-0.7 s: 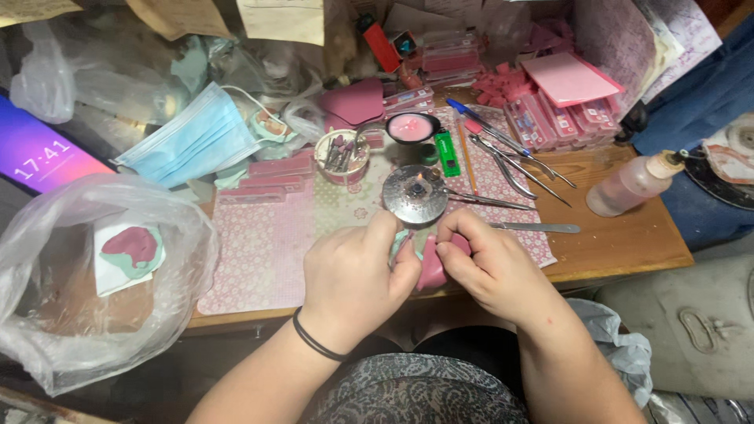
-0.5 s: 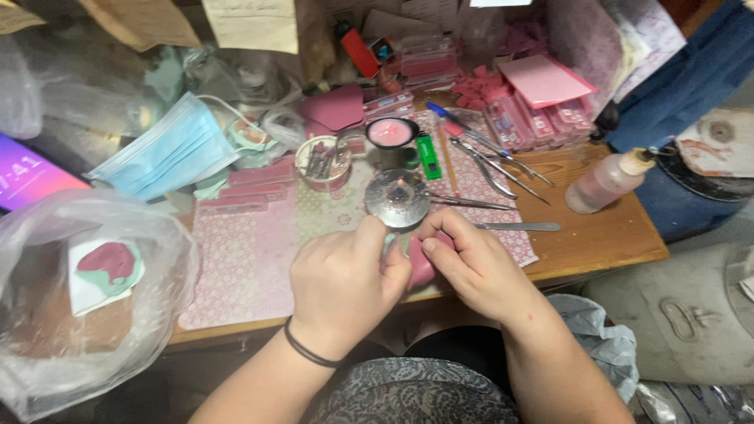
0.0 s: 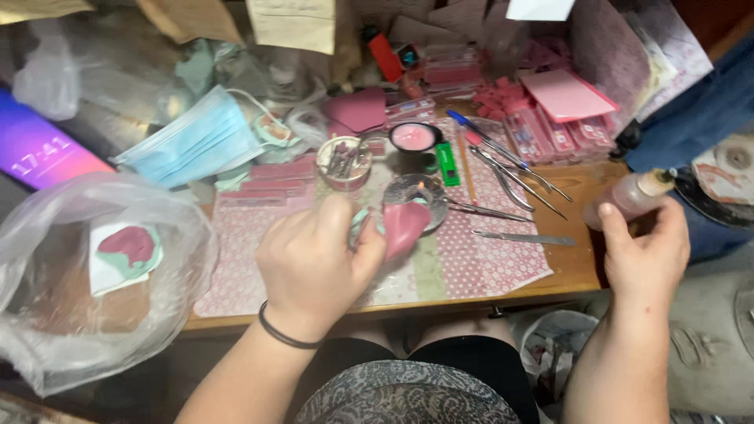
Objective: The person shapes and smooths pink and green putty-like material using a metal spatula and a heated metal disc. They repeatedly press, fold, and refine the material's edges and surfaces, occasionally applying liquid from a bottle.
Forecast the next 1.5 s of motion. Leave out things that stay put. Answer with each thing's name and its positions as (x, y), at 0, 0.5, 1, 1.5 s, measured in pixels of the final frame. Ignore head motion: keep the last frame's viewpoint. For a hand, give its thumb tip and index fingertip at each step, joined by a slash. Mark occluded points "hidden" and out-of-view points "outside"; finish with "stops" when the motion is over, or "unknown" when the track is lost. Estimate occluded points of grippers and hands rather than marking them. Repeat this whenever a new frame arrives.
plastic bottle torch with pink liquid: (630, 198) (458, 255) (451, 254) (448, 275)
right hand: (608, 207)/(639, 202) (438, 278)/(477, 230) (433, 274)/(463, 233) (435, 296)/(460, 258)

